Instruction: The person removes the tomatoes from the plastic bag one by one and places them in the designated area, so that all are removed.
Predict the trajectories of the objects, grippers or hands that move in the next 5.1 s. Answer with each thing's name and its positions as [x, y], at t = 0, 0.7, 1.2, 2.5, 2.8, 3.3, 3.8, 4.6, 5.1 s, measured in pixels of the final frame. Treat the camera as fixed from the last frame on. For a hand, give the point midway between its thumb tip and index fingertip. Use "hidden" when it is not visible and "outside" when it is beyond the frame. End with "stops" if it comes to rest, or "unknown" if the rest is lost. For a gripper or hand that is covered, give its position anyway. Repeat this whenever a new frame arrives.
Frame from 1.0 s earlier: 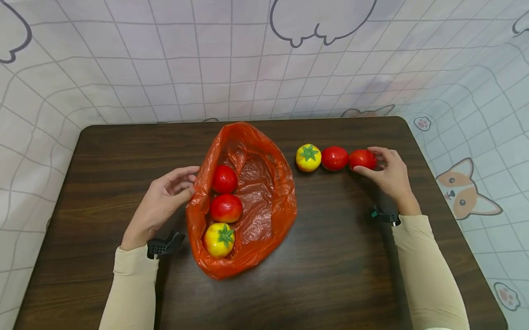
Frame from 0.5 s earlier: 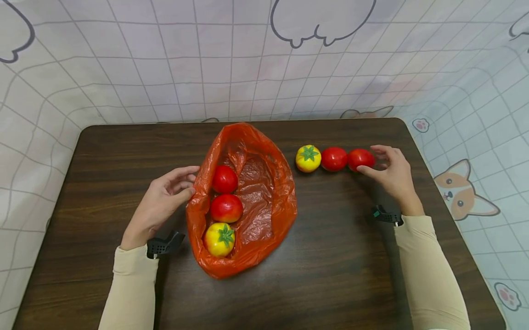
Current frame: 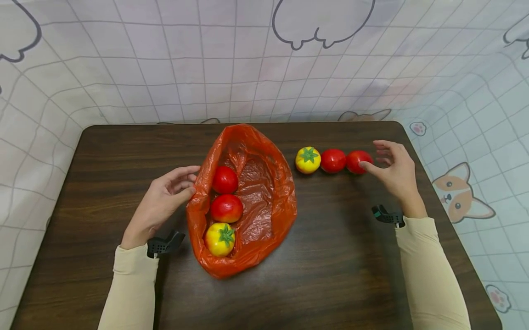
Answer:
red tomato with yellow patch: [224, 180] [224, 180] [224, 180] [224, 180] [224, 180] [224, 180] [224, 179] [229, 178] [237, 174]
right hand: [362, 154] [336, 149] [295, 151] [236, 164] [230, 170] [227, 175] [225, 178] [231, 177] [239, 173]

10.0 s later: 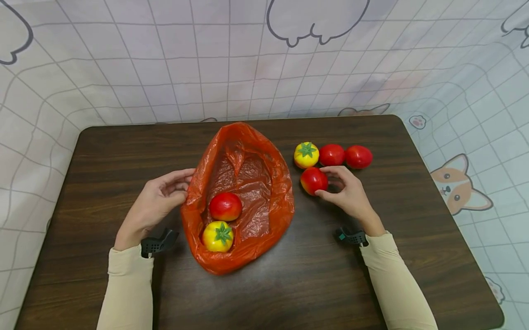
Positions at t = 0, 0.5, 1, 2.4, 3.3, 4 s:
right hand: [315, 180] [321, 176] [314, 170] [270, 165] [243, 179] [231, 195]

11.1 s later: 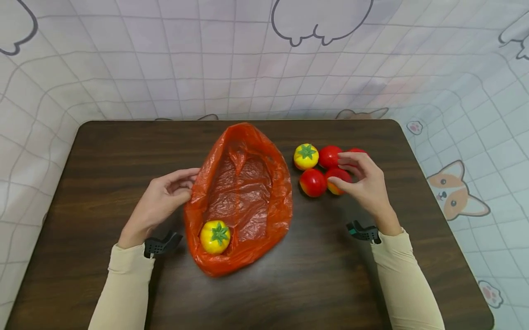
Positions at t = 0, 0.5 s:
right hand: [331, 168] [302, 167]

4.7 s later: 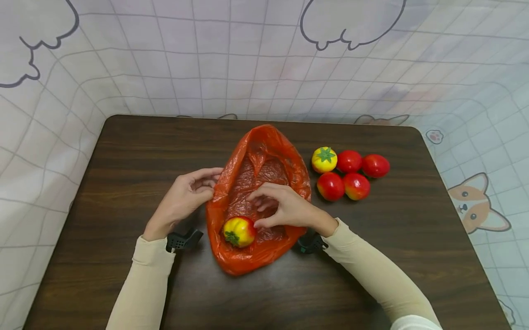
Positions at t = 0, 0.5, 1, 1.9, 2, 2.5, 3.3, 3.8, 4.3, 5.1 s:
yellow and red tomato with green top: [240, 232] [240, 232] [235, 236] [237, 231] [238, 229] [249, 216] [276, 194] [307, 183] [338, 178] [376, 179]
right hand: [252, 211] [246, 218] [240, 227] [243, 224] [244, 222] [256, 209] [284, 190] [313, 181] [343, 177] [380, 181]

